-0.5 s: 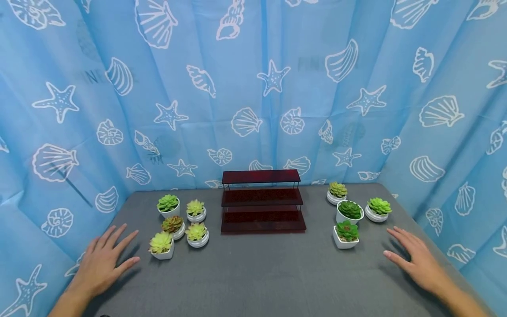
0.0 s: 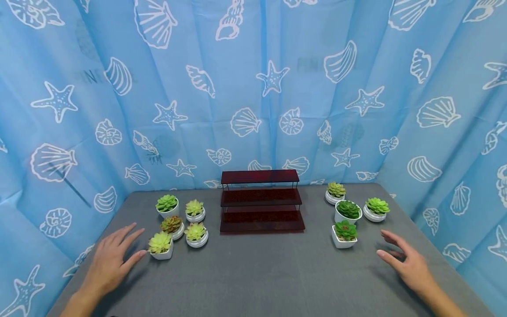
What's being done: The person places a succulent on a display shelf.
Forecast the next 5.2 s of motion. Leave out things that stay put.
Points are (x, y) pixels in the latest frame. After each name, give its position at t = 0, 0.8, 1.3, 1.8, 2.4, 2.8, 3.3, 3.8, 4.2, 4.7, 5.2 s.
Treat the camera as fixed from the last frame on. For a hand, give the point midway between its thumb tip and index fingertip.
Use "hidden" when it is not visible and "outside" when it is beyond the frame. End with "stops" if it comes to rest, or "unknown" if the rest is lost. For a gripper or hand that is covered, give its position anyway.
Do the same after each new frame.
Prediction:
green succulent in square white pot: (345, 235) (345, 235) (345, 235) (344, 234) (343, 233) (341, 233) (337, 234) (332, 233) (325, 230) (314, 224) (307, 200)
left hand: (151, 240) (167, 238) (181, 229) (199, 221) (219, 211) (229, 212) (235, 215) (232, 217) (229, 219) stops
right hand: (384, 240) (364, 234) (353, 231) (350, 231) (349, 231) (345, 231) (343, 231) (338, 230) (332, 228) (321, 222) (314, 198)

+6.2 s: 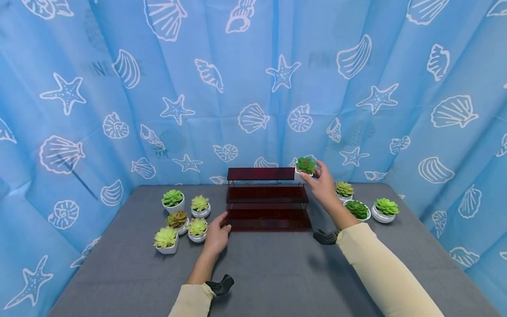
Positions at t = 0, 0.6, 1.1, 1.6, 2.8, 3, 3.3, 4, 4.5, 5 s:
green succulent in square white pot: (305, 169) (298, 167) stops
right hand: (314, 166) (307, 165) (305, 162) (304, 161) (305, 163) (306, 163) (311, 163) (317, 187) (324, 208) (342, 215)

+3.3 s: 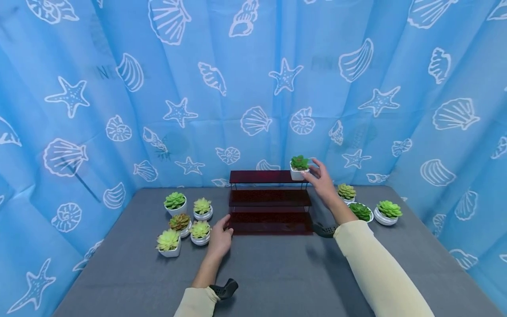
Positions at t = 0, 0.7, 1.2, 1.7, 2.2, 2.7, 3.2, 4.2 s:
dark green succulent in tall round white pot: (360, 213) (360, 213) (360, 213) (360, 213) (360, 213) (360, 213) (359, 215) (340, 213)
right hand: (314, 165) (319, 189) (326, 210) (345, 217) (367, 215) (371, 209) (368, 210) (349, 208)

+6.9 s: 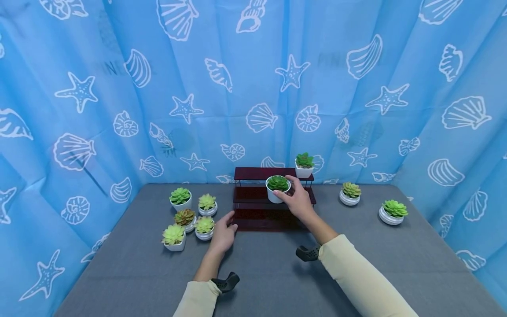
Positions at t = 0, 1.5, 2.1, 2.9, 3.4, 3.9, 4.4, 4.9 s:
right hand: (285, 184) (305, 187) (336, 200) (362, 201) (360, 196) (358, 193) (356, 195) (353, 200)

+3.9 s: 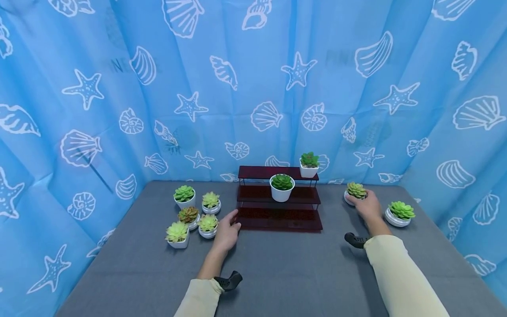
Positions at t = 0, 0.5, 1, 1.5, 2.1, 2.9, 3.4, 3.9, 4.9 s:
yellow-green succulent in low round white pot: (356, 194) (354, 195) (349, 201) (340, 198) (328, 190) (313, 189) stops
right hand: (363, 194) (361, 196) (358, 201) (347, 198) (333, 190) (320, 189) (321, 192) (328, 197) (376, 199)

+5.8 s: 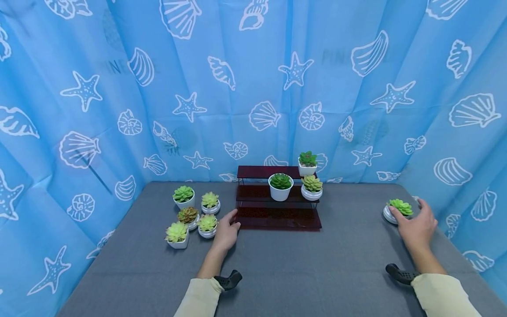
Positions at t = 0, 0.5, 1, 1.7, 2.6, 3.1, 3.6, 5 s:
bright green succulent in low round white pot: (398, 210) (398, 211) (398, 210) (379, 211) (348, 216) (336, 217) (320, 216) (310, 211)
right hand: (413, 204) (408, 210) (408, 212) (388, 212) (356, 218) (343, 218) (327, 215) (320, 212)

